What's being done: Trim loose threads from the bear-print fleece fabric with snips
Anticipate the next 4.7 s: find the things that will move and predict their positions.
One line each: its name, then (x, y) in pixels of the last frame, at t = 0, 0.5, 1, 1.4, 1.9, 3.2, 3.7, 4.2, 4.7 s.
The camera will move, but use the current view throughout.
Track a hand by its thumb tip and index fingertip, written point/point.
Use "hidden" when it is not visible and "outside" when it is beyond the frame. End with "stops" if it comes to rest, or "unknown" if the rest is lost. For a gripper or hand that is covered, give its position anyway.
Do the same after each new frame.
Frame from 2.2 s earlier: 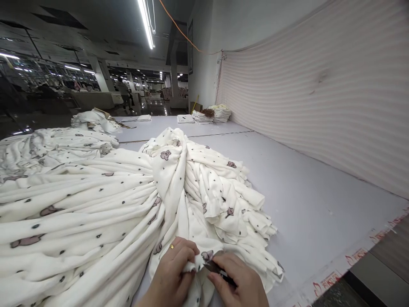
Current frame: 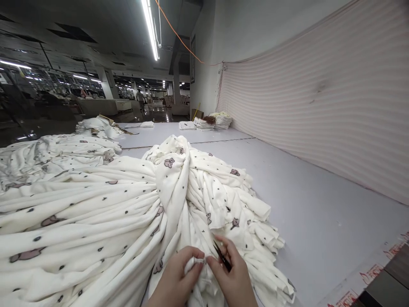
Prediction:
black thread snips: (222, 257) (248, 241) (272, 275) (250, 276) (258, 266) (267, 299) (262, 305) (248, 274) (250, 285)
white bear-print fleece fabric: (160, 222) (159, 219) (164, 226) (165, 229) (166, 232) stops
right hand: (211, 250)/(212, 235) (240, 235)/(238, 234) (258, 264)/(249, 257) (244, 276)/(243, 259) (245, 259)/(242, 258) (253, 298)/(245, 280) (248, 298)/(237, 295) (238, 273)/(239, 276) (235, 269)/(229, 279)

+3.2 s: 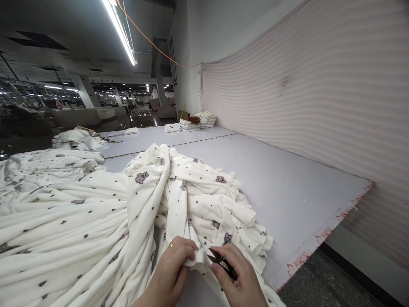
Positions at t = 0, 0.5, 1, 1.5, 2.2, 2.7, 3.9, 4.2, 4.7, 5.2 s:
black thread snips: (222, 264) (217, 269) (212, 250) (212, 257) (210, 265) (212, 272) outside outside outside outside
white bear-print fleece fabric: (137, 226) (137, 227) (137, 227) (137, 228) (135, 232) (134, 238) (147, 256) (147, 255) (145, 252) (142, 253)
left hand: (185, 259)/(192, 263) (188, 256)/(194, 264) (194, 248)/(194, 254) (195, 252)/(197, 248) (195, 253)/(197, 258) (197, 256)/(199, 261) outside outside outside outside
right hand: (211, 265)/(207, 254) (206, 265)/(199, 266) (204, 250)/(205, 253) (199, 247)/(196, 256) (198, 260)/(192, 256) (201, 265)/(196, 260) outside outside outside outside

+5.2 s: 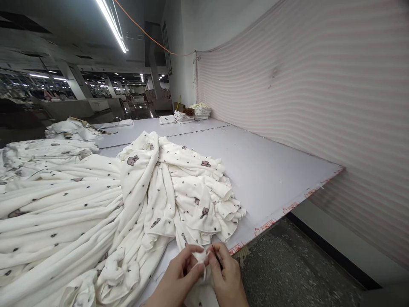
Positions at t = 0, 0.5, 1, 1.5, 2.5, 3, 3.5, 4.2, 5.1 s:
black thread snips: (215, 255) (209, 266) (219, 245) (219, 231) (217, 252) (217, 252) (209, 251) (199, 244) (210, 230)
white bear-print fleece fabric: (131, 211) (129, 210) (130, 208) (133, 204) (131, 205) (132, 205) (131, 205) (131, 203) (134, 199)
left hand: (207, 261)/(205, 258) (198, 260)/(198, 266) (181, 250)/(179, 256) (200, 229)/(209, 212) (189, 251)/(206, 222) (181, 243)/(185, 245) (180, 244)/(183, 247) (190, 227)/(191, 232) (194, 223)/(196, 229)
right hand: (209, 251)/(206, 256) (200, 268)/(196, 259) (207, 243)/(207, 237) (213, 226)/(210, 226) (210, 249)/(206, 245) (207, 252)/(206, 246) (198, 249)/(197, 255) (197, 238)/(195, 231) (203, 226)/(198, 227)

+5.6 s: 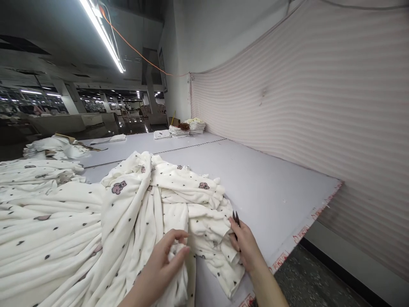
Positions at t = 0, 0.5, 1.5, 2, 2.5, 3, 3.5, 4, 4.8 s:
black thread snips: (236, 220) (231, 236) (219, 270) (219, 253) (211, 257) (214, 265) (241, 250) (235, 262) (227, 258)
white bear-print fleece fabric: (121, 235) (122, 233) (118, 236) (118, 236) (118, 234) (120, 233) (128, 228) (127, 229) (125, 230)
left hand: (187, 245)/(189, 240) (190, 251)/(194, 253) (184, 260)/(191, 261) (196, 251)/(197, 258) (198, 257)/(200, 260) (200, 255)/(204, 260) (169, 225)/(158, 229) (213, 255)/(216, 259) (205, 253)/(207, 257)
right hand: (230, 215)/(228, 223) (221, 231)/(223, 233) (210, 265)/(203, 262) (210, 245)/(208, 244) (202, 248)/(202, 257) (203, 260)/(199, 255) (242, 257)/(235, 240) (225, 257)/(227, 261) (219, 253)/(218, 255)

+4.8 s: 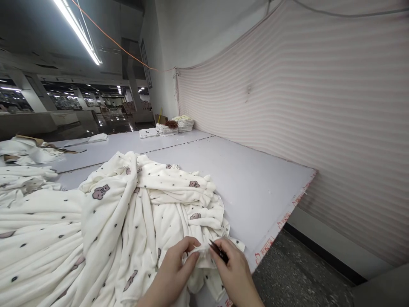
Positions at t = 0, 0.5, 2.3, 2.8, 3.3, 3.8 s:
black thread snips: (219, 252) (212, 247) hidden (208, 253) (210, 255) (207, 250)
left hand: (197, 250)/(200, 254) (198, 251)/(199, 249) (189, 244)/(191, 245) (184, 251)/(188, 251) (184, 248)/(186, 248) (185, 238)/(187, 248)
right hand: (212, 248)/(211, 250) (202, 243)/(201, 253) unknown

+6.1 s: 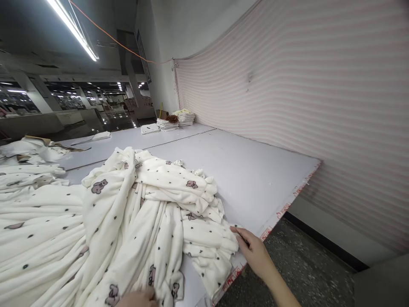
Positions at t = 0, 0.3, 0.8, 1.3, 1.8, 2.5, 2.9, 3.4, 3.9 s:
black thread snips: (243, 239) (245, 238) (239, 241) (223, 269) (222, 267) (224, 249) (215, 252) (218, 258) (228, 275)
right hand: (236, 237)/(228, 229) (236, 237)/(233, 237) (229, 239)/(226, 239) (216, 268)/(209, 254) (214, 265)/(208, 258) (213, 243)/(213, 241) (208, 248)/(205, 254) (208, 256)/(205, 249) (223, 276)/(216, 256)

